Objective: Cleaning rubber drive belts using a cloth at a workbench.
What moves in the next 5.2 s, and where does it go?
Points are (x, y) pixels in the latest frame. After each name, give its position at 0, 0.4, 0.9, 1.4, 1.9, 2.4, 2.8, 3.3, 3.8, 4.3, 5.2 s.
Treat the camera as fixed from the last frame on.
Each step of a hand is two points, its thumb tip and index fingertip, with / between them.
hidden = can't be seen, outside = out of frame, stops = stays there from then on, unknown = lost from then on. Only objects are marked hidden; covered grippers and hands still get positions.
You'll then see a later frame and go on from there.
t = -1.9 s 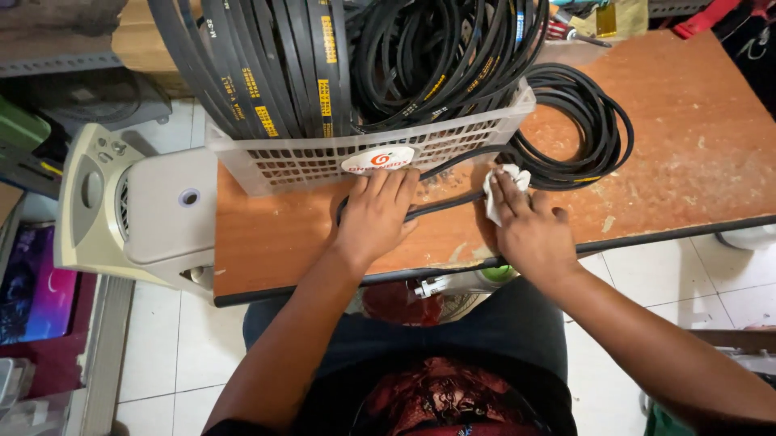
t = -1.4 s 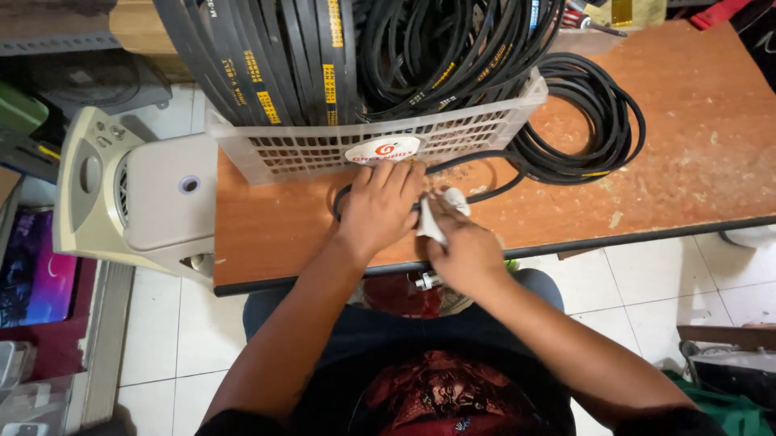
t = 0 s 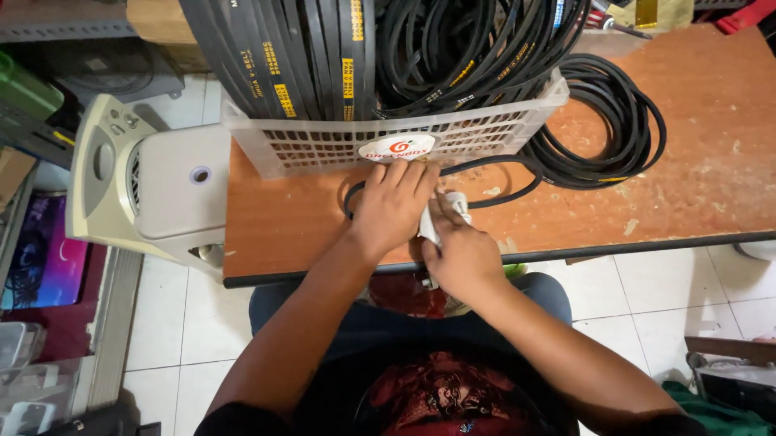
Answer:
white cloth: (441, 214) (458, 215) (510, 213) (468, 222) (485, 224) (497, 225) (479, 227) (486, 221) (542, 197) (491, 169) (480, 167)
black rubber drive belt: (443, 190) (442, 183) (453, 194) (453, 195) (454, 201) (458, 197) (460, 201) (449, 194) (443, 185) (447, 190) (442, 193)
left hand: (428, 189)/(432, 169) (426, 208)/(428, 159) (435, 209)/(435, 176) (435, 208)/(435, 171) (425, 183)/(434, 170) (433, 205)/(435, 169) (432, 183)/(443, 170) (432, 218)/(431, 168) (431, 210)/(432, 162) (431, 215)/(441, 173) (440, 207)/(435, 175)
right hand: (425, 243)/(432, 204) (450, 248)/(446, 212) (493, 242)/(500, 199) (462, 247)/(467, 224) (476, 249)/(474, 206) (489, 248)/(490, 203) (470, 249)/(464, 203) (478, 253)/(474, 202) (550, 234)/(522, 188) (488, 203)/(466, 163) (474, 194)/(478, 169)

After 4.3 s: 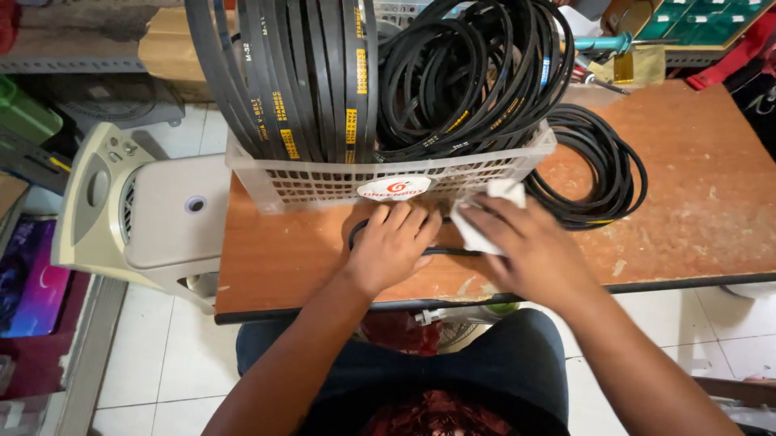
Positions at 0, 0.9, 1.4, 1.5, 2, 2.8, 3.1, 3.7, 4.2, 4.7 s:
white cloth: (485, 216) (473, 210) (526, 231) (529, 229) (439, 232) (443, 233) (449, 245) (453, 244) (438, 262) (432, 280)
black rubber drive belt: (443, 233) (437, 234) (441, 234) (441, 223) (445, 199) (442, 198) (449, 208) (457, 205) (384, 262) (353, 229)
left hand: (426, 256)/(437, 216) (436, 248)/(431, 218) (439, 240)/(426, 212) (439, 239)/(418, 204) (426, 231)/(418, 197) (421, 234)/(401, 187) (426, 241)/(410, 193) (435, 240)/(414, 181) (443, 226)/(407, 160) (327, 167)/(317, 153)
right hand: (482, 248)/(462, 209) (468, 235)/(471, 212) (509, 231)/(519, 218) (521, 215)/(521, 216) (431, 215)/(426, 228) (491, 213)/(463, 178) (490, 214)/(460, 247) (470, 208)/(461, 225) (420, 238)/(423, 256) (405, 254)/(421, 278)

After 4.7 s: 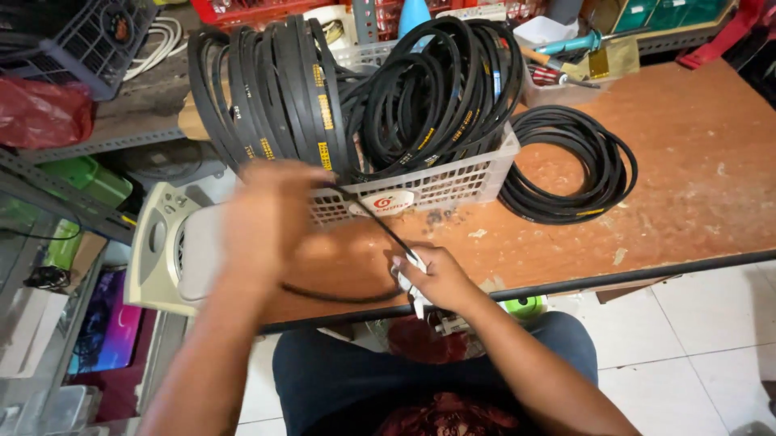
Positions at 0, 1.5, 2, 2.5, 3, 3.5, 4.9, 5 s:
white cloth: (412, 279) (417, 271) (414, 277) (415, 276) (416, 278) (611, 313) (569, 260) (570, 278)
black rubber drive belt: (336, 240) (345, 239) (341, 273) (338, 276) (390, 243) (572, 251) (561, 158) (564, 158)
left hand: (309, 191)/(300, 180) (329, 159)/(315, 183) (403, 252)/(402, 232) (274, 249)/(271, 232) (362, 282)/(333, 242) (364, 266)/(365, 251) (371, 276)/(366, 261) (369, 275)/(366, 262)
right hand: (385, 258)/(401, 277) (406, 250)/(404, 268) (403, 263)/(416, 271) (401, 269)/(404, 269) (416, 251)/(419, 268) (645, 284)/(634, 290) (556, 218)/(570, 259) (548, 246)/(569, 283)

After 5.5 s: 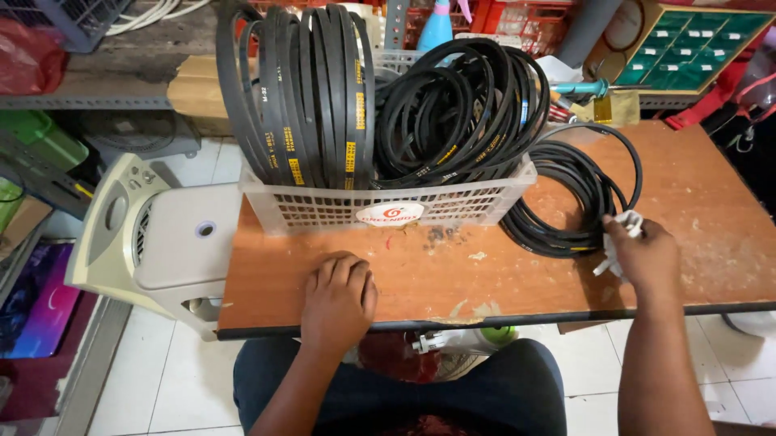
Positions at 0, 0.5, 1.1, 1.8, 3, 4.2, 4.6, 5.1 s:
white cloth: (618, 240) (608, 266) (560, 269) (518, 258) (521, 257) (521, 256) (523, 255) (515, 260)
black rubber drive belt: (577, 188) (586, 204) (562, 197) hidden hidden hidden hidden hidden
small black rubber drive belt: hidden hidden hidden hidden (439, 167) (402, 284) (411, 293) (401, 254)
left hand: (369, 281)/(367, 267) (369, 280)/(367, 268) (369, 281)/(366, 268) (459, 208)/(458, 189) (376, 209)/(383, 188) (453, 308)/(425, 259) (465, 338)/(432, 280) (444, 249)/(418, 246)
right hand: (609, 218)/(623, 242) (606, 247)/(608, 253) (541, 268)/(561, 274) (502, 264)/(517, 253) (512, 257)/(522, 255) (507, 256)/(523, 255) (510, 257)/(526, 255) (509, 266)/(513, 232)

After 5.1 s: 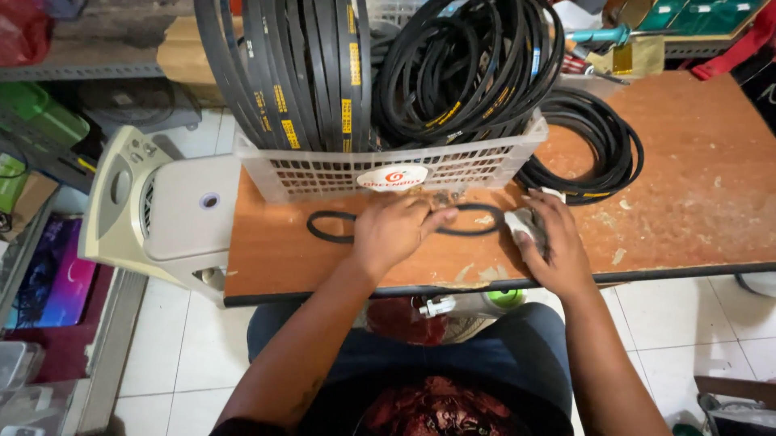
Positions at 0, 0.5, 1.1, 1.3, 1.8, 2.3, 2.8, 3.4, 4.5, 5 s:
white cloth: (526, 226) (550, 224) (462, 229) (464, 230) (502, 212) (514, 199) (461, 197) (472, 234) (562, 265) (526, 224)
small black rubber drive belt: (406, 223) (403, 221) (399, 225) (402, 224) (416, 216) (467, 192) (417, 174) (433, 201) (387, 214) (445, 276)
left hand: (451, 217)/(424, 214) (452, 216)/(420, 222) (432, 213)/(417, 226) (435, 213)/(417, 227) (455, 214)/(437, 199) (458, 229)/(436, 176) (418, 227)/(390, 170) (464, 268)/(404, 182) (411, 224)/(426, 176) (452, 307)/(487, 282)
right hand: (519, 233)/(524, 198) (549, 227)/(549, 206) (431, 240)/(462, 234) (432, 236)/(467, 234) (479, 214)/(498, 221) (488, 202)/(503, 190) (440, 203)/(461, 178) (430, 261)/(468, 198) (581, 260)/(585, 242) (525, 219)/(536, 177)

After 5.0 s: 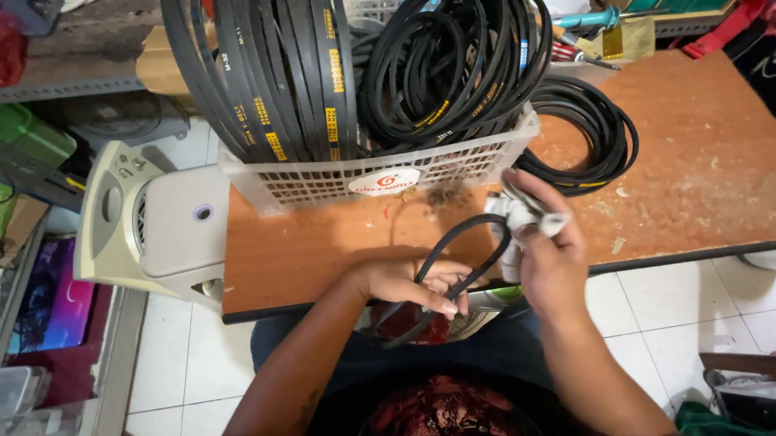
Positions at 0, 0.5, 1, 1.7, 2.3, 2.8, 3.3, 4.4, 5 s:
white cloth: (521, 223) (457, 244) (482, 253) (486, 212) (471, 209) (446, 199) (460, 239) (436, 248) (451, 266)
small black rubber drive belt: (443, 280) (437, 283) (439, 279) (439, 267) (418, 271) (410, 267) (416, 307) (430, 266) (439, 272)
left hand: (451, 312)/(486, 283) (458, 307)/(456, 317) (461, 304)/(488, 269) (447, 279)/(481, 250) (410, 237)/(470, 273) (391, 226)/(470, 263) (439, 275)/(469, 328) (423, 287)/(449, 239) (428, 308)/(461, 259)
right hand: (520, 218)/(528, 174) (447, 271)/(529, 195) (495, 278)/(494, 267) (591, 230)/(580, 230) (527, 253)/(538, 213) (496, 257)/(493, 228) (458, 173)/(436, 171) (486, 289)/(476, 266) (484, 280)/(501, 254)

